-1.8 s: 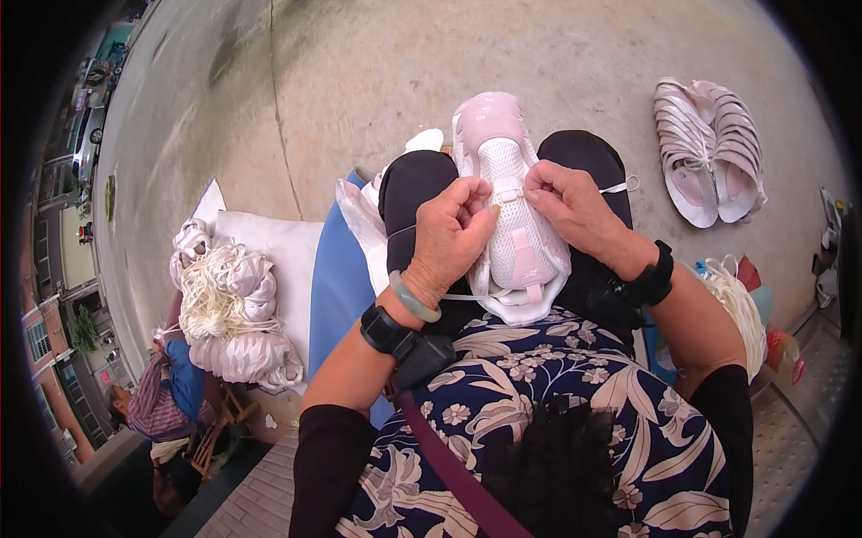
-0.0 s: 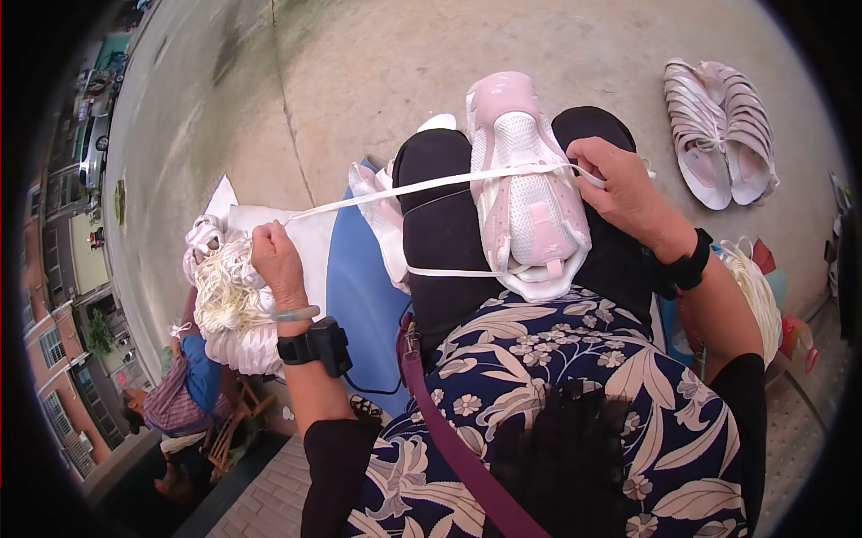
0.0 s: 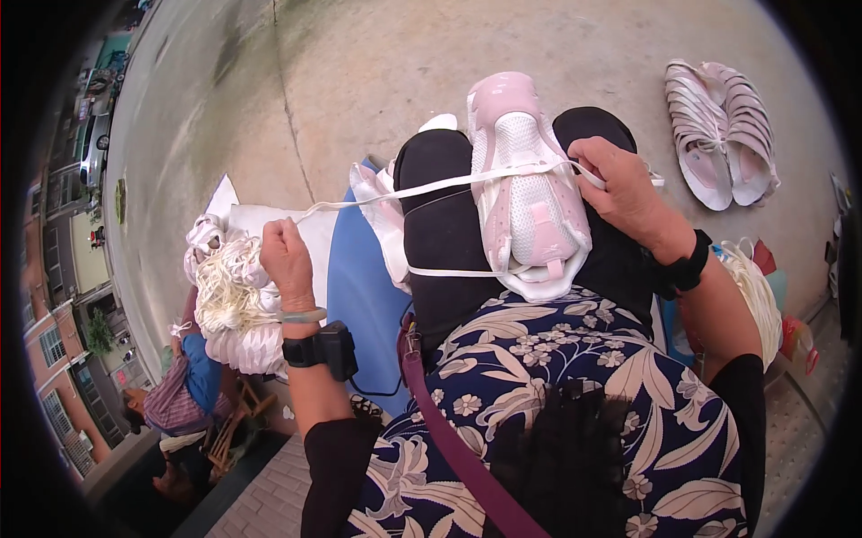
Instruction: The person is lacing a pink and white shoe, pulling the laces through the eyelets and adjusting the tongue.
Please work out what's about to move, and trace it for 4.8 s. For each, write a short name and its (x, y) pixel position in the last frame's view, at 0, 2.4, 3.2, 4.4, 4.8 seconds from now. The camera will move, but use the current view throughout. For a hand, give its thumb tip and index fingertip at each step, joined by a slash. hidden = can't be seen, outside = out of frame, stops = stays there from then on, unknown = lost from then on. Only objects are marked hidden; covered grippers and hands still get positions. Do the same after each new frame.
white shoelace: (492, 175) (492, 181) (531, 157) (517, 173) (503, 162)
left hand: (293, 217)/(294, 222) (158, 229)/(164, 239) (524, 204)/(531, 193) (476, 172)/(479, 180) (481, 166)/(484, 180)
right hand: (576, 180)/(572, 165) (792, 78)/(791, 87) (560, 156)/(556, 159) (553, 203)/(548, 192) (529, 207)/(517, 176)

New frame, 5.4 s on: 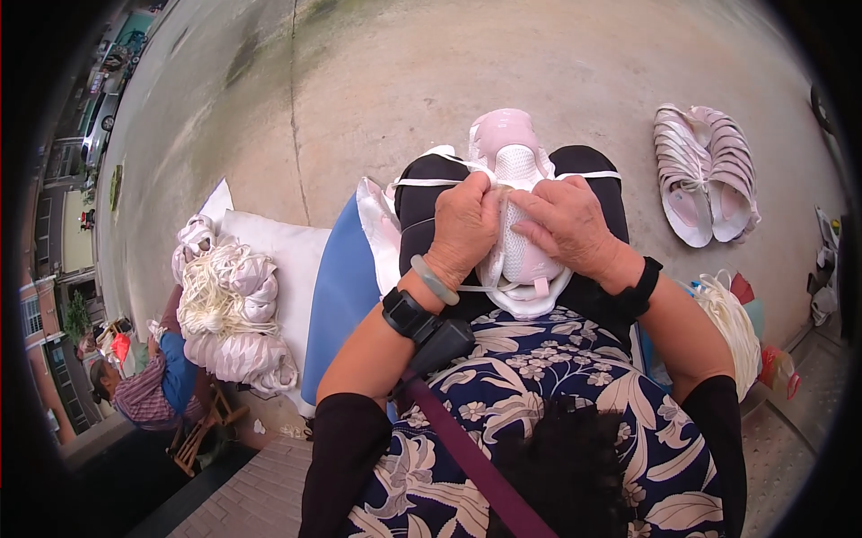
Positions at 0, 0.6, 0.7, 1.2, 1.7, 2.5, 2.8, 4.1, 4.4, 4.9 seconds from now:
pink and white shoe upper: (519, 213) (558, 151) (559, 141) (552, 128) (554, 118) (534, 189) (535, 197) (515, 209) stops
white shoelace: (506, 187) (458, 166) (454, 165) (451, 161) (457, 155) (444, 175) (454, 186) (526, 209) stops
left hand: (498, 190)/(488, 198) (541, 205)/(524, 185) (541, 204)/(523, 181) (548, 206)/(537, 187) (554, 192)/(541, 170) (508, 199)/(504, 194) (514, 208)/(512, 203) (471, 170)/(462, 146) (484, 198)/(484, 194) (495, 176)/(493, 197)
right hand: (524, 228)/(516, 199) (557, 195)/(541, 176) (556, 190)/(541, 173) (533, 192)/(526, 173) (540, 181)/(546, 154) (513, 191)/(520, 182) (525, 208)/(525, 204) (575, 236)/(582, 216) (563, 241)/(566, 229) (580, 242)/(581, 243)

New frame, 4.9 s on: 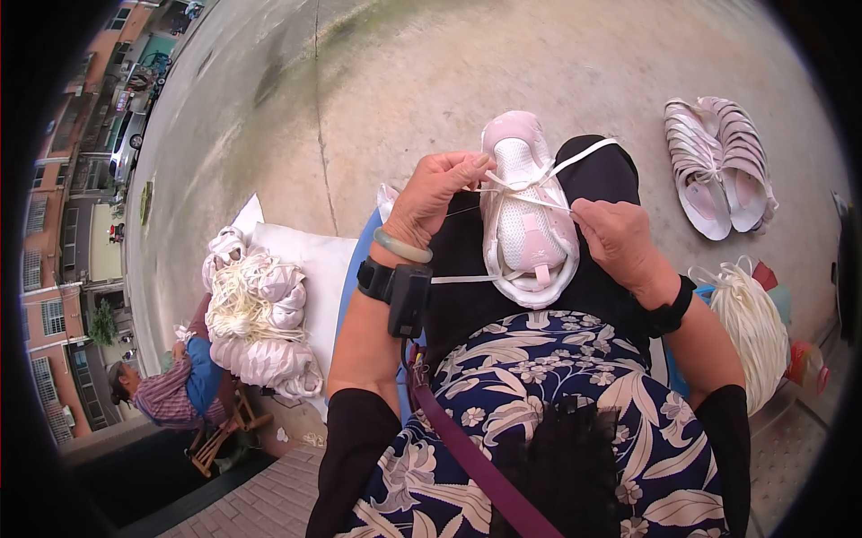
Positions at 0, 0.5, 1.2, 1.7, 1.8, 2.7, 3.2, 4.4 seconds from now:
white shoelace: (523, 188) (528, 192) (547, 192) (556, 205) (558, 209) (557, 215) (558, 214) (548, 178)
left hand: (489, 160)/(491, 182) (491, 156)/(505, 176) (530, 198)/(530, 192) (532, 207)/(531, 187) (532, 206)/(531, 186) (532, 207)/(527, 200) (535, 202)/(527, 197) (543, 179)/(530, 183)
right hand: (580, 219)/(581, 219) (688, 284)/(690, 271) (546, 216)/(561, 190) (565, 199)/(565, 188) (580, 164)/(576, 161) (555, 178)/(554, 179) (541, 177)/(545, 169) (565, 184)/(560, 183)

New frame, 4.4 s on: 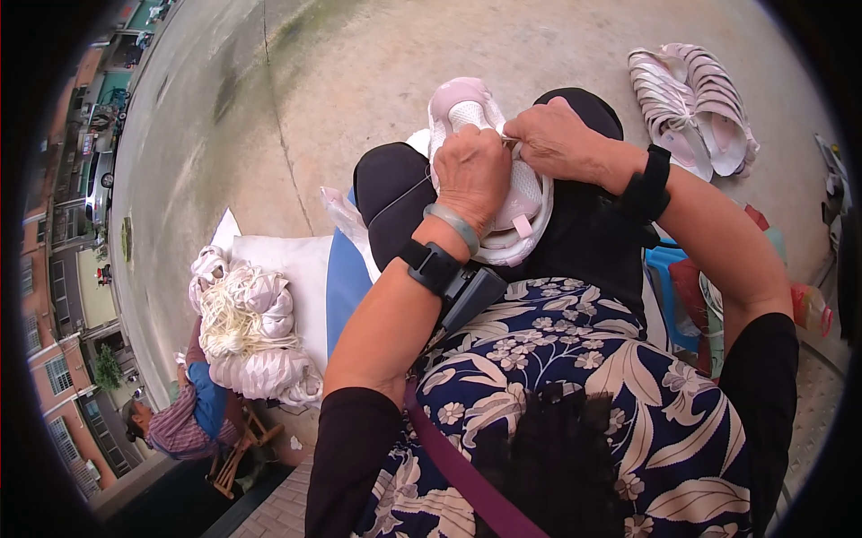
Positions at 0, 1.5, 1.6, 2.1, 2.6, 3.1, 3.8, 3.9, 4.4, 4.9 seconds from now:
pink and white shoe upper: (501, 175) (483, 173) (484, 172) (490, 170) (494, 170) (490, 171) (487, 179) stops
white shoelace: (509, 143) (484, 155) (485, 153) (491, 154) (496, 149) (492, 149) (475, 173) (470, 173) (483, 162) (479, 164)
left hand: (504, 145)/(491, 150) (437, 171)/(426, 173) (446, 171)/(434, 171) (468, 172)/(456, 162) (467, 162)/(459, 162) (474, 187)/(464, 198) (401, 271)/(394, 272) (385, 254)/(377, 254) (320, 296)/(318, 294) (225, 354)/(231, 353)
right hand: (528, 146)/(523, 146) (536, 129)/(518, 100) (530, 132)/(510, 105) (516, 142)/(509, 133) (524, 124)/(523, 120) (521, 109)/(524, 115) (520, 187)/(522, 147) (520, 186)/(522, 147) (643, 178)/(640, 168) (795, 188)/(794, 177)

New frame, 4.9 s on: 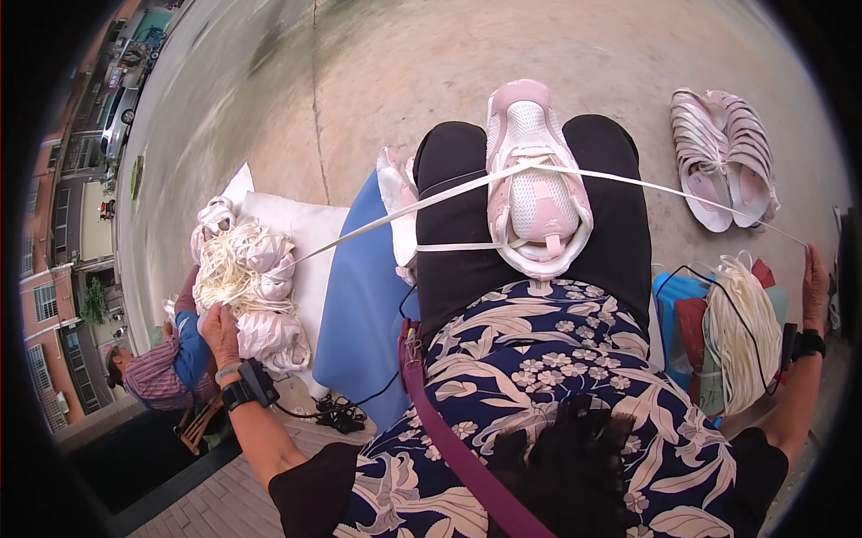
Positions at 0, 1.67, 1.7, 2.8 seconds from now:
white shoelace: (531, 164) (627, 224) (612, 208) (503, 66)

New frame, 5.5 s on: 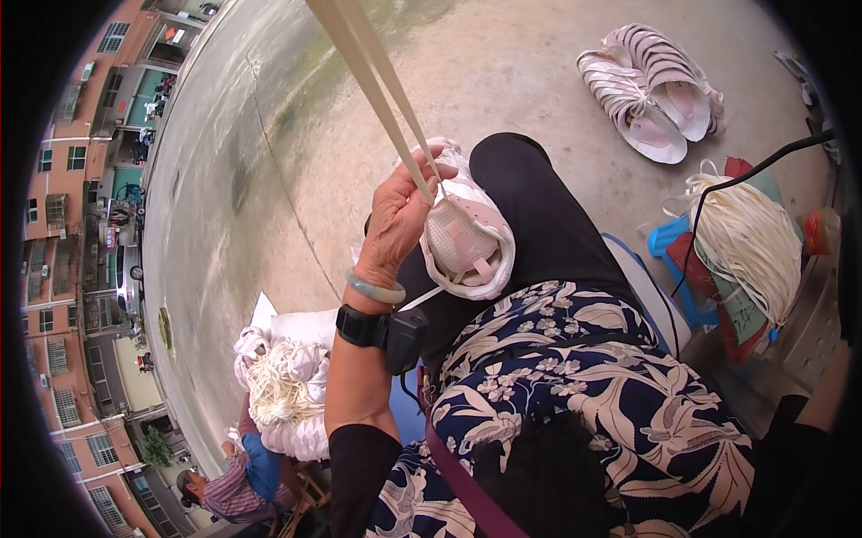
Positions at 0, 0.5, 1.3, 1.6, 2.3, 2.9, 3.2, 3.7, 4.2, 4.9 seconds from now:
white shoelace: (407, 134) (400, 147) (456, 212) (447, 212) (468, 202) (439, 212) (439, 211) (453, 208) (461, 210) (444, 203)
left hand: (435, 173)/(443, 150) (425, 180)/(432, 163) (348, 293)/(358, 308) (429, 222)/(416, 220) (441, 202)/(438, 200) (382, 266)/(384, 266) (378, 283)/(380, 279) (313, 389)/(313, 388) (364, 351)/(368, 361) (414, 216)/(423, 220)

